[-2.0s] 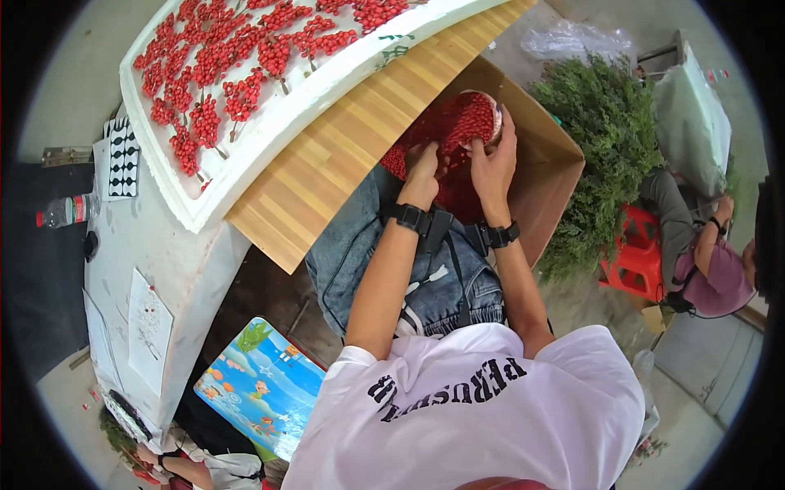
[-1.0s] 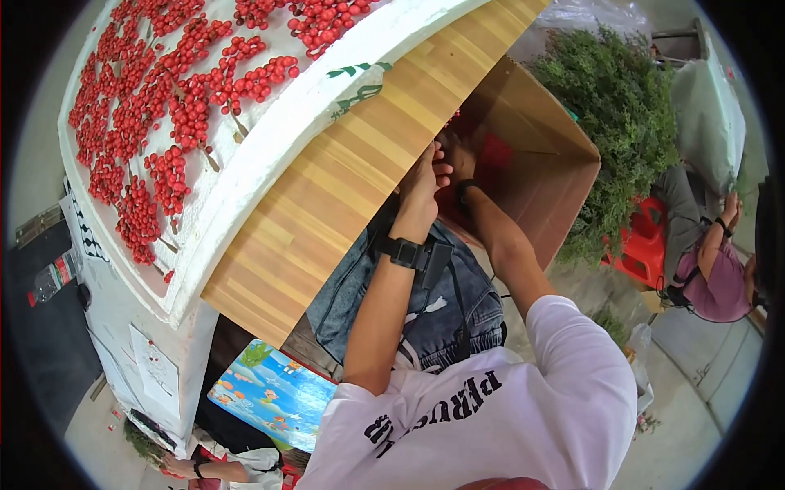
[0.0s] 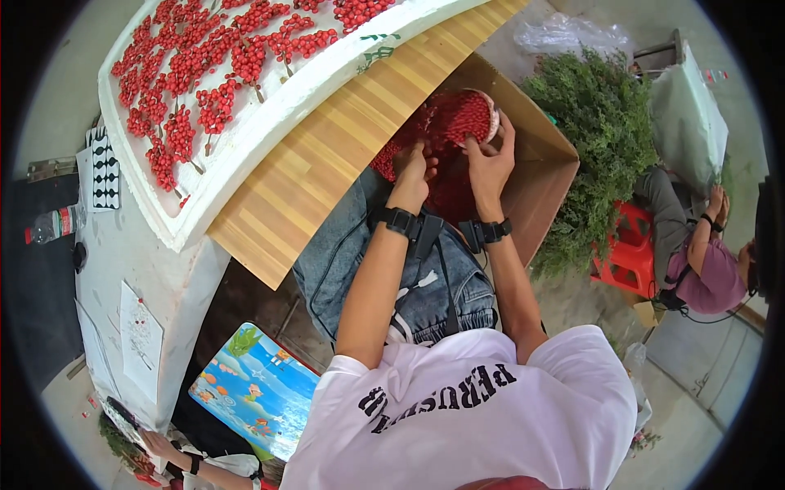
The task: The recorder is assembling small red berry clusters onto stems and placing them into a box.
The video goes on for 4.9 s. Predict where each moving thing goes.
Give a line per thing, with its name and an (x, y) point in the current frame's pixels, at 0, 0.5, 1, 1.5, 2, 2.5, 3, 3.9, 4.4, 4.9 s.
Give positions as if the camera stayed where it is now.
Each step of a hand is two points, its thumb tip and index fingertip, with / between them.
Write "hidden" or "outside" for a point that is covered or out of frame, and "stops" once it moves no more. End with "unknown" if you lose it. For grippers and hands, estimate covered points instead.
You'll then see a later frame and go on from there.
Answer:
small patterned bowl: (476, 118) (474, 98) (437, 140) (415, 167) (476, 121) (475, 95) (474, 102) (473, 115) (464, 102) (446, 99)
red berry sprig: (424, 118) (419, 118) (413, 118) (408, 118) (425, 118) (431, 107) (428, 109) (422, 114) (427, 108) (432, 101)
left hand: (421, 142)/(428, 143) (420, 137)/(425, 139) (420, 124)/(427, 124) (410, 131)/(419, 133) (424, 142)/(431, 145) (425, 130)/(432, 132) (422, 122)/(430, 125) (420, 127)/(426, 132) (419, 139)/(419, 138) (423, 112)/(429, 117)
right hand: (474, 137)/(499, 115) (467, 115)/(496, 94) (437, 140)/(438, 129) (430, 166)/(424, 155) (470, 133)/(497, 114) (468, 104)/(494, 90) (448, 133)/(449, 124) (480, 124)/(490, 111) (455, 114)/(483, 93) (433, 104)/(453, 96)

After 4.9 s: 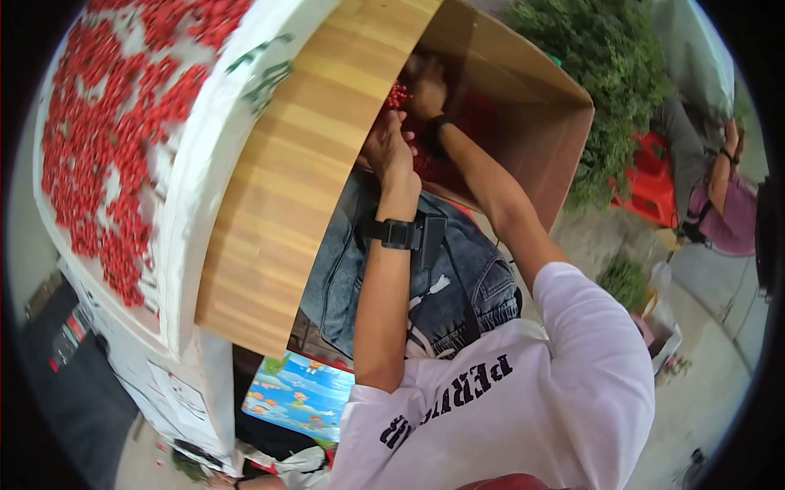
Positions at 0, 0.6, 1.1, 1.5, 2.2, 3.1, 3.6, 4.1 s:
small patterned bowl: (416, 69) (439, 82) (466, 100) (460, 73) hidden (424, 194) (424, 194) hidden
red berry sprig: (396, 96) (386, 91) (403, 105) (407, 123) (407, 105) (410, 129) (405, 140) (403, 179)
left hand: (388, 114)/(398, 116) (398, 111)/(406, 114) (412, 130)/(420, 130) (399, 140)/(405, 143) (412, 130)/(423, 132) (412, 151)/(426, 149) (415, 154)/(427, 153) (416, 175)/(423, 167)
right hand: (401, 81)/(423, 65) (382, 130)/(374, 124) (476, 120)/(494, 93) (471, 112)/(503, 72) (415, 127)/(416, 124) (433, 190)/(448, 175) (429, 187)/(440, 185) (427, 229)/(434, 223)

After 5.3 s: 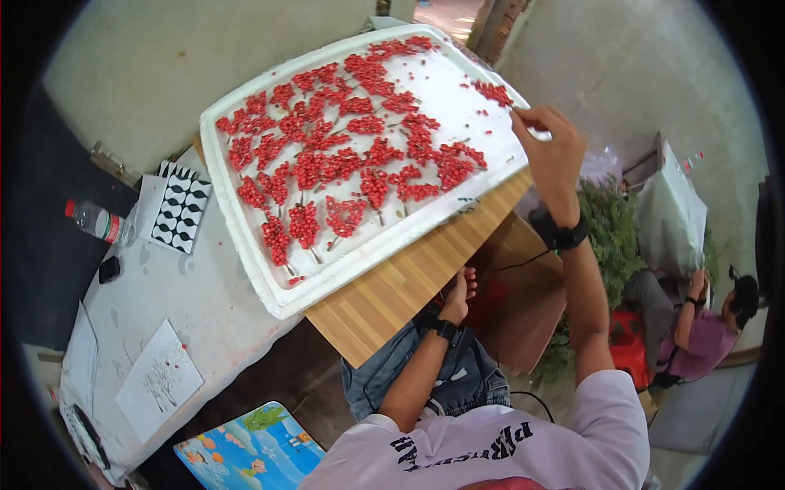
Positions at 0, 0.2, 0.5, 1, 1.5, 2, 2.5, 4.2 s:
red berry sprig: (493, 93) (438, 62) (390, 53) (371, 56) (375, 66) (384, 61) (401, 60) hidden
left hand: (460, 265)/(472, 270) (457, 264)/(469, 270) (456, 269)/(464, 270) (453, 272)/(459, 270) (451, 285)/(453, 283) (457, 268)/(461, 266) (496, 269)/(492, 277) (202, 489)/(195, 467)
right hand: (520, 116)/(525, 110) (467, 75)/(473, 71) (419, 63)/(423, 61) (397, 64)/(401, 61) (397, 74)/(400, 70) (407, 60)/(412, 55) (516, 88)/(498, 90) (515, 333)/(511, 328)

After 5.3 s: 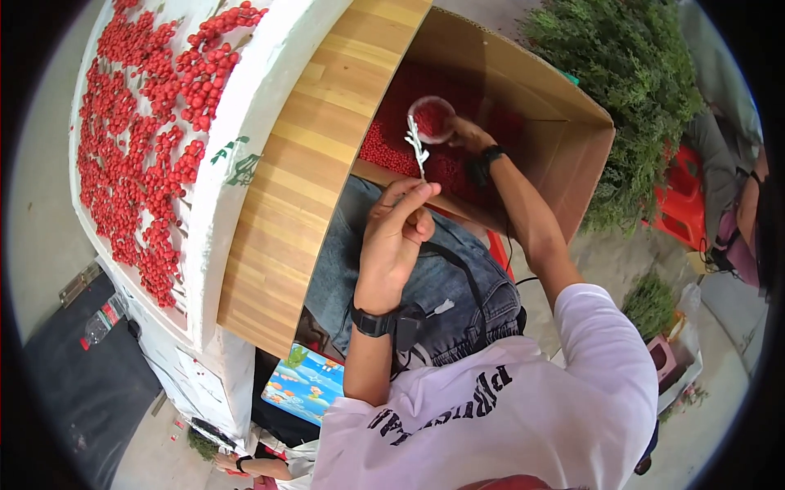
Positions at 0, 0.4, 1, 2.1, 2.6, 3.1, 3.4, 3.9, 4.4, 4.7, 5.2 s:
small patterned bowl: (430, 119) (416, 74) (411, 138) (436, 122) (452, 105) (434, 134) (438, 153) (464, 114) (420, 122) (439, 107) (453, 101)
red berry sprig: (417, 143) (402, 128) (412, 138) (412, 154) (395, 126) (396, 104) (406, 108) (401, 126) (400, 127) (399, 128) (402, 114)
left hand: (426, 191)/(425, 183) (416, 167)/(413, 164) (418, 179)/(422, 174) (407, 170)/(403, 162) (399, 144)/(399, 142) (405, 126)/(405, 125) (413, 133)/(417, 133) (417, 151)/(422, 151) (405, 159)/(410, 152) (405, 153)/(408, 149) (403, 128)/(406, 126)
right hand: (445, 119)/(442, 124) (420, 89)/(434, 72) (417, 146)/(411, 134) (421, 152)/(468, 122) (446, 102)/(463, 92) (445, 130)/(436, 120) (446, 152)/(433, 143) (470, 129)/(466, 101) (439, 137)/(437, 99) (452, 124)/(456, 93) (461, 107)/(461, 94)

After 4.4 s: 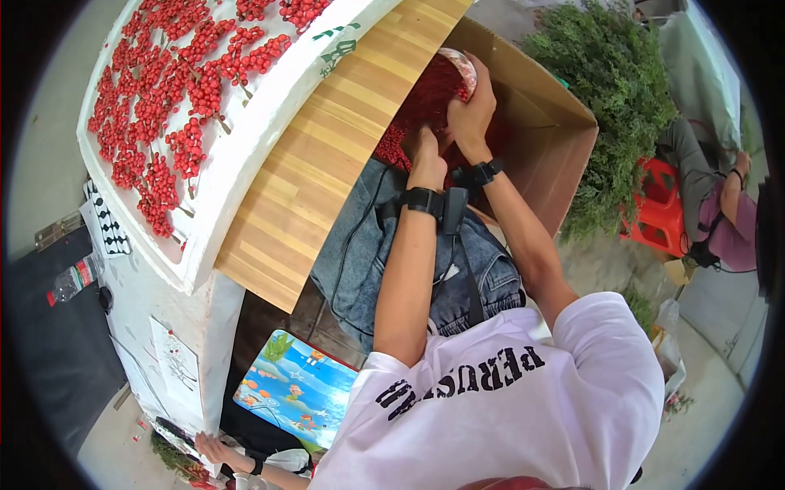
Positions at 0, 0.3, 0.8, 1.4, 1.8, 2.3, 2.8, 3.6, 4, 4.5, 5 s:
small patterned bowl: (451, 76) (460, 75) (457, 93) (464, 94) (470, 96) (474, 61) (466, 77) (466, 99) (466, 109) (453, 86) hidden
red berry sprig: (423, 92) (422, 93) (424, 83) (425, 68) (443, 75) (446, 80) (426, 81) (419, 88) (419, 99) hidden hidden
left hand: (427, 118)/(429, 115) (426, 114)/(427, 113) (425, 94)/(427, 94) (438, 88)/(439, 89) (441, 98)/(440, 98) (442, 104)/(439, 102) (428, 102)/(425, 103) (426, 99)/(429, 100) (426, 111)/(430, 112) (426, 127)/(430, 126) (426, 117)/(431, 119)
right hand: (464, 91)/(468, 57) (469, 90)/(476, 63) (463, 98)/(464, 88) (436, 140)/(431, 140) (473, 110)/(466, 95) (493, 75)/(497, 45) (478, 88)/(484, 66) (440, 146)/(434, 144) (471, 120)/(467, 105) (461, 98)/(464, 64) (443, 128)/(446, 112)

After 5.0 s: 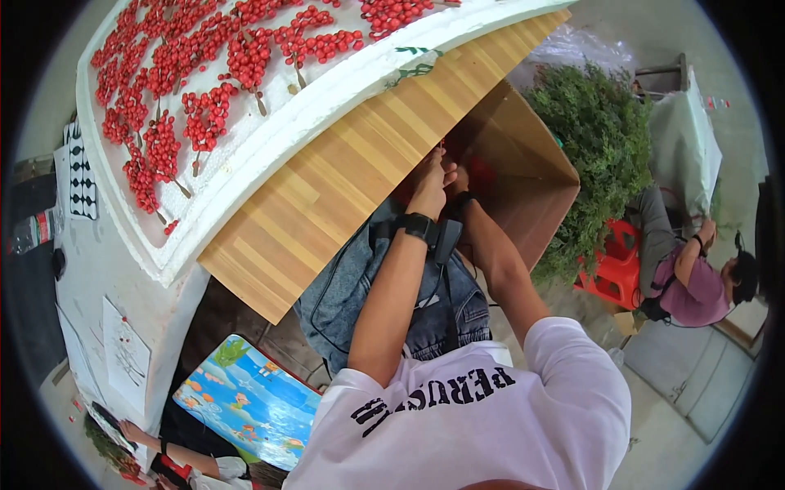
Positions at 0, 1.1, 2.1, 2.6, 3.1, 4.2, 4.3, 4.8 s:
red berry sprig: hidden (448, 144) (498, 153) hidden hidden hidden hidden hidden
left hand: (439, 148)/(442, 150) (453, 159)/(452, 166) (467, 170)/(467, 171) (442, 170)/(446, 171) (420, 156)/(432, 156) (405, 156)/(418, 153) (405, 156)/(416, 153) (424, 153)/(433, 152)
right hand: (443, 161)/(448, 146) (461, 174)/(467, 165) (514, 184)/(519, 181) unknown

